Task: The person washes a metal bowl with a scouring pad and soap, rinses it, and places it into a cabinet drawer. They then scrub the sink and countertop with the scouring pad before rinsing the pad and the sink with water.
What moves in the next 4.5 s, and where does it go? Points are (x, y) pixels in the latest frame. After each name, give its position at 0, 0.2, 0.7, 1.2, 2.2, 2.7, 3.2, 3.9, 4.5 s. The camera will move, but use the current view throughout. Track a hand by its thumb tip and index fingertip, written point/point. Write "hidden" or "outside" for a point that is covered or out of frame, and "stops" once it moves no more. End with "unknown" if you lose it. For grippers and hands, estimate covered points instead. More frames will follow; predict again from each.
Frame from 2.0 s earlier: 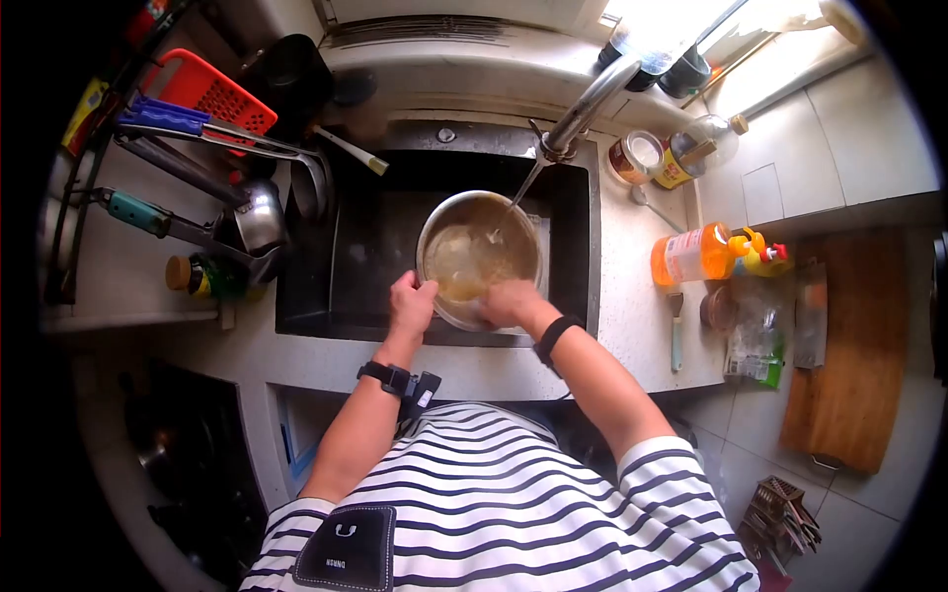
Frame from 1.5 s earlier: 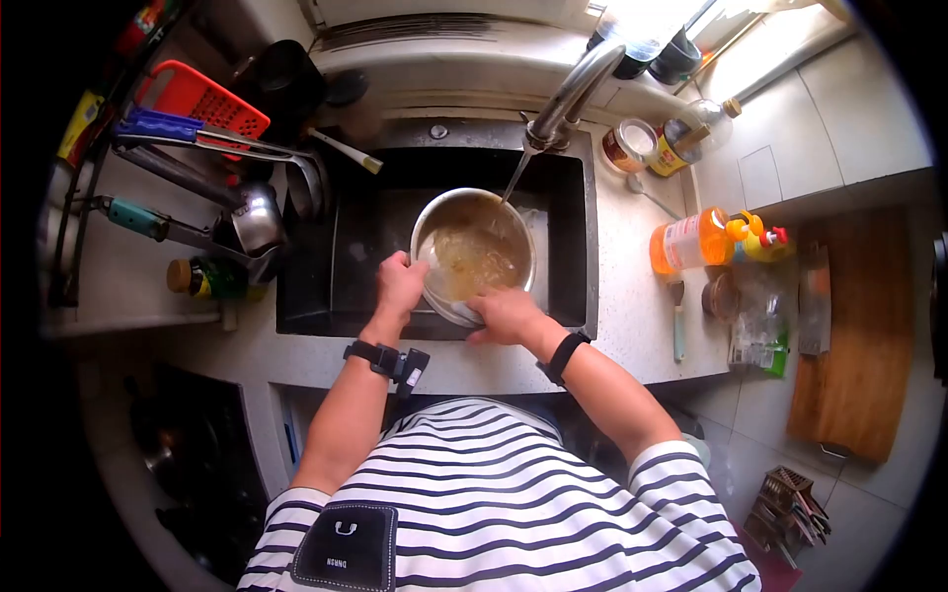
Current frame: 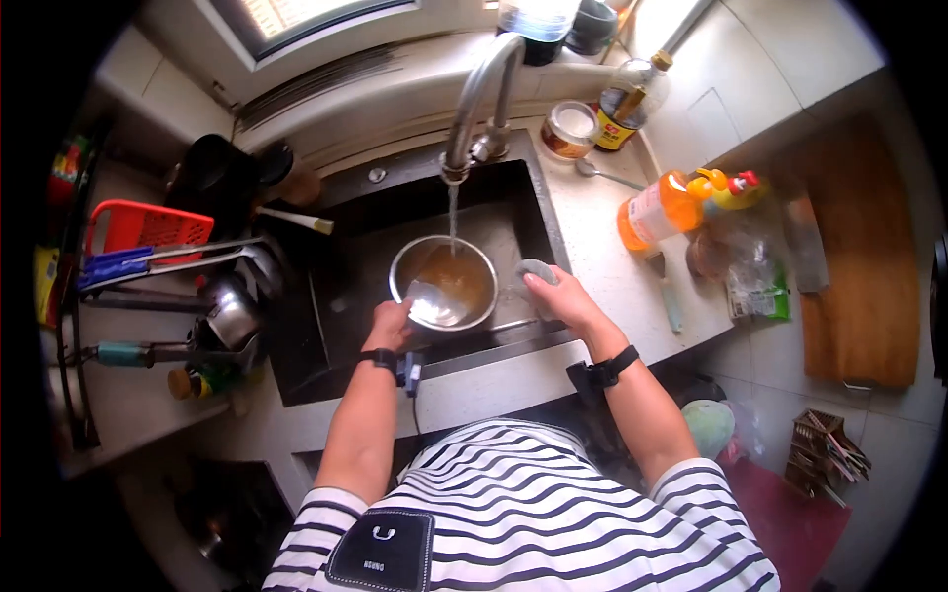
gray scouring pad: (535, 272) (550, 272) (546, 280) (564, 268) (633, 243) (627, 247) (629, 249) (467, 314) (348, 354)
orange dish soap pump bottle: (662, 210) (662, 210) (662, 210) (662, 215) (652, 261) (651, 260) (648, 262) (639, 264) (639, 264)
left hand: (411, 298)/(409, 302) (414, 298)/(410, 298) (539, 267)/(548, 258) (562, 258)/(560, 241) (646, 252)/(624, 213) (636, 255)/(622, 218) (637, 259)/(624, 223) (458, 320)/(456, 289) (338, 363)/(333, 337)
right hand: (527, 276)/(526, 276) (561, 253)/(538, 256) (586, 253)/(602, 221) (705, 196)/(709, 180) (685, 267)/(682, 227) (688, 269)/(684, 225) (680, 268)/(676, 229) (592, 316)/(599, 304) (465, 165)/(453, 149)

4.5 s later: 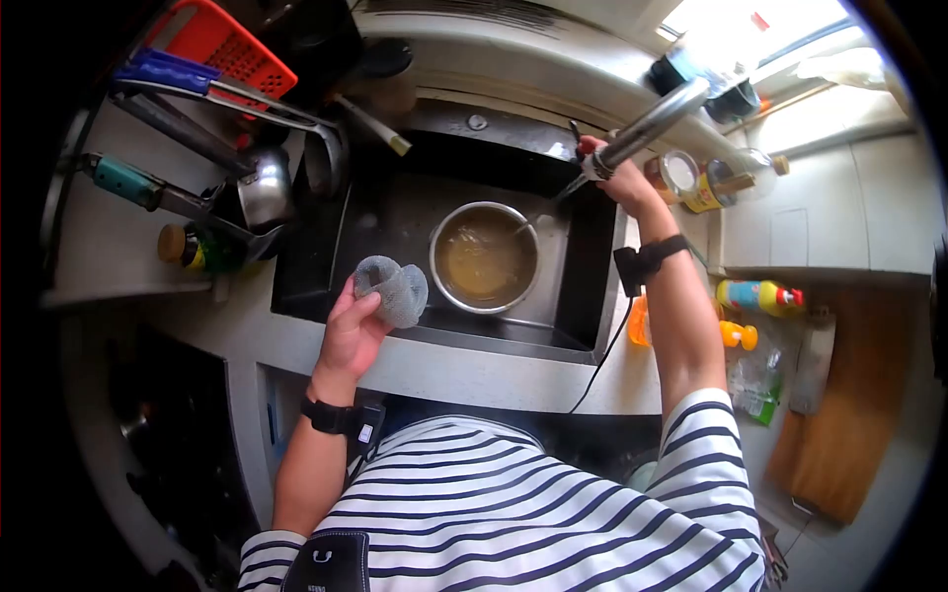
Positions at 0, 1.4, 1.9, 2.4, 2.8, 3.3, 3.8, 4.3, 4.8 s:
metal bowl with green exterior: (484, 258) (486, 257) (497, 251) (463, 243) (443, 220) (469, 227) (472, 231) (473, 234) (478, 247)
gray scouring pad: (391, 290) (575, 316) (585, 334) (584, 323) (566, 316) (510, 268) (477, 272) (428, 280) (472, 286)
left hand: (377, 296)/(380, 264) (440, 266)/(431, 270) (464, 251)/(458, 254) (433, 240)/(423, 242) (411, 220)/(402, 225) (405, 238)/(400, 236) (413, 255)/(408, 236) (411, 264)/(407, 246) (419, 263)/(410, 253)
right hand: (583, 161)/(576, 140) (571, 317)/(573, 307) (583, 334)/(582, 327) (582, 322)/(579, 315) (565, 319)/(564, 309) (514, 292)/(519, 260) (473, 307)/(466, 285) (437, 305)/(425, 289) (468, 308)/(464, 297)

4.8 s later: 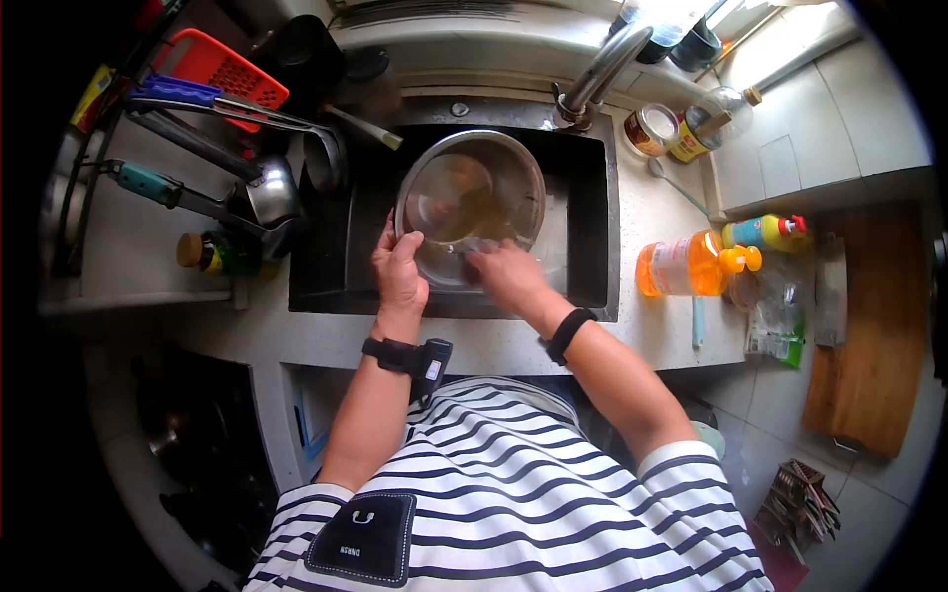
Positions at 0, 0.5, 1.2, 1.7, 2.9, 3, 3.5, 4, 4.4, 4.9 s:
metal bowl with green exterior: (471, 209) (487, 211) (480, 218) (456, 206) (475, 226) (481, 217) (462, 214) (452, 220) (482, 227) (487, 234)
gray scouring pad: (474, 252) (471, 256) (467, 263) (481, 256) (458, 250) (456, 250) (441, 271) (459, 277) (442, 265) (473, 242)
left hand: (418, 230)/(408, 222) (432, 238)/(419, 209) (427, 241)/(419, 213) (403, 231)/(397, 223) (423, 218)/(418, 206) (438, 233)/(421, 222) (421, 258)/(412, 246) (416, 272)/(409, 252) (428, 258)/(413, 240) (438, 260)/(432, 247)
right hand: (473, 272)/(468, 264) (442, 261)/(433, 248) (481, 282)/(472, 270) (503, 281)/(479, 269) (476, 299)/(468, 292) (470, 286)/(464, 279) (454, 313)/(440, 285) (477, 308)/(459, 293) (456, 296)/(444, 284) (456, 292)/(448, 282)

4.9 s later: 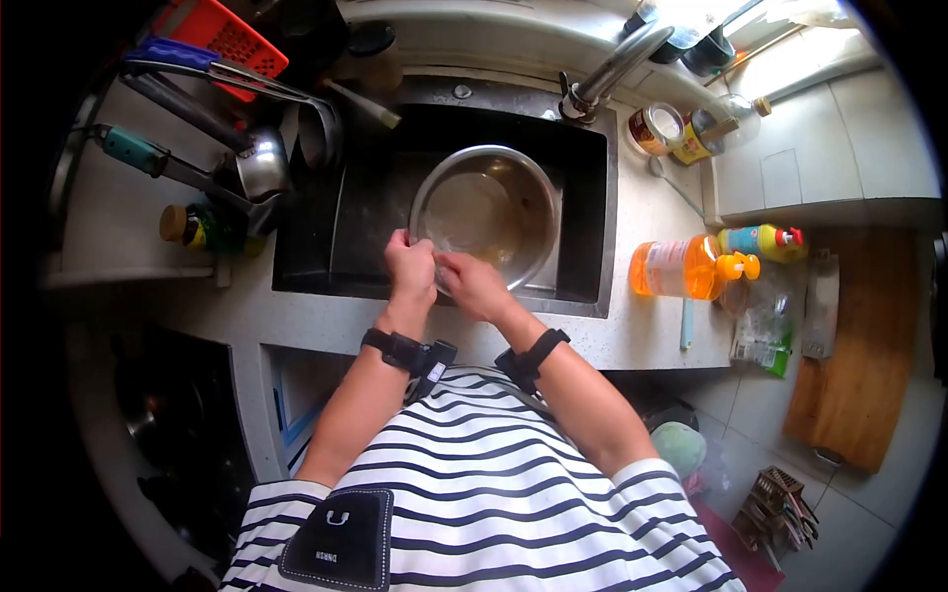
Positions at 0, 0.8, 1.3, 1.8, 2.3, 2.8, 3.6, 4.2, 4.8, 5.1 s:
metal bowl with green exterior: (483, 221) (478, 222) (471, 225) (473, 200) (439, 193) (429, 194) (445, 205) (442, 209) (466, 228) (470, 233)
gray scouring pad: (467, 228) (517, 199) (510, 226) (458, 253) (439, 255) (471, 246) (460, 259) (452, 268) (439, 268) (498, 238)
left hand: (430, 244)/(424, 230) (423, 250)/(420, 239) (413, 241)/(412, 230) (423, 204)/(406, 196) (387, 226)/(379, 211) (381, 241)/(375, 219) (396, 243)/(388, 225) (391, 252)/(383, 233) (414, 257)/(408, 239) (418, 255)/(413, 240)
right hand: (447, 278)/(439, 268) (524, 240)/(518, 224) (502, 274)/(516, 250) (470, 274)/(460, 267) (462, 296)/(439, 270) (485, 285)/(467, 266) (467, 291)/(457, 274) (467, 304)/(455, 290) (450, 286)/(442, 284) (502, 268)/(506, 261)

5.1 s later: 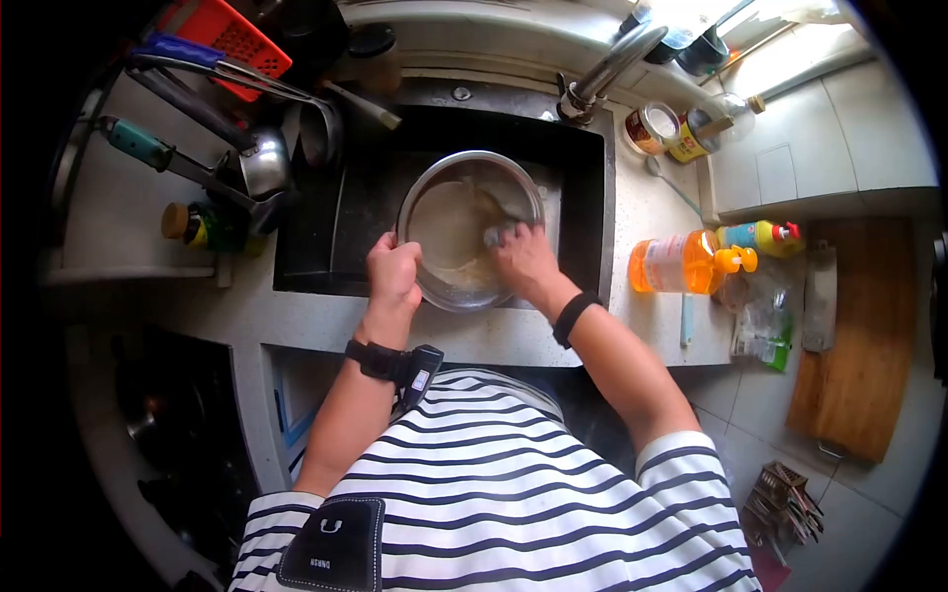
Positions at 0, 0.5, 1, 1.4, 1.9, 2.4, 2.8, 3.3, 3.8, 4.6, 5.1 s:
metal bowl with green exterior: (471, 231) (477, 240) (486, 243) (481, 234) (482, 224) (474, 214) (463, 201) (486, 209) (491, 185) (460, 194) (447, 197)
gray scouring pad: (498, 237) (503, 216) (434, 269) (435, 274) (431, 248) (422, 250) (479, 247) (500, 231) (490, 225) (472, 248) (432, 231)
left hand: (419, 253)/(414, 238) (420, 258)/(417, 243) (421, 262)/(418, 243) (417, 255)/(417, 233) (421, 248)/(418, 227) (417, 237)/(412, 221) (397, 207)/(404, 204) (415, 216)/(405, 204) (443, 228)/(452, 236) (411, 226)/(414, 229) (409, 249)/(417, 249)
right hand: (502, 266)/(506, 260) (510, 248)/(510, 239) (449, 281)/(436, 271) (456, 287)/(446, 281) (440, 270)/(436, 268) (424, 273)/(422, 262) (495, 270)/(491, 265) (515, 256)/(512, 247) (504, 248)/(501, 240) (486, 266)/(484, 267) (437, 258)/(422, 246)

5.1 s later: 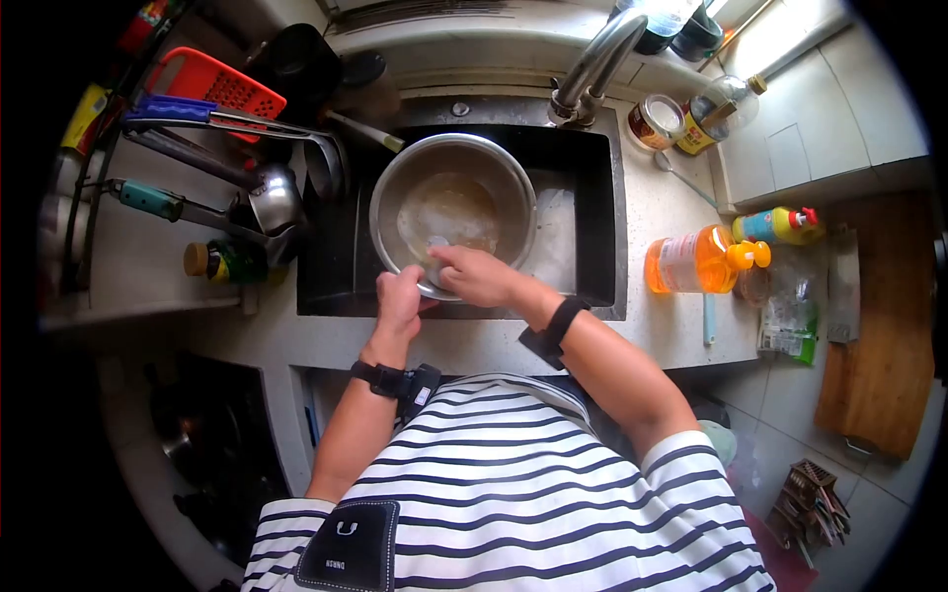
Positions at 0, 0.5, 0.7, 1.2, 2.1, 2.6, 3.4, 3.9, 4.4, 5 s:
metal bowl with green exterior: (452, 216) (471, 244) (471, 240) (493, 258) (478, 219) (481, 210) (481, 217) (490, 213) (502, 218) (480, 217)
gray scouring pad: (438, 252) (507, 229) (446, 281) (479, 199) (608, 172) (602, 164) (549, 122) (547, 134) (469, 255) (504, 246)
left hand: (419, 270)/(427, 269) (419, 275)/(423, 266) (425, 272)/(428, 264) (436, 269)/(436, 249) (437, 270)/(435, 272) (456, 269)/(464, 266) (435, 253)/(429, 241) (451, 250)/(440, 244) (453, 247)/(437, 231) (424, 214)/(416, 202)
right hand: (445, 278)/(431, 267) (507, 262)/(509, 254) (457, 294)/(455, 299) (497, 240)/(488, 228) (623, 150)/(618, 143) (607, 141)/(606, 136) (543, 108)/(557, 85) (544, 129)/(552, 107) (479, 261)/(474, 258) (505, 283)/(499, 259)

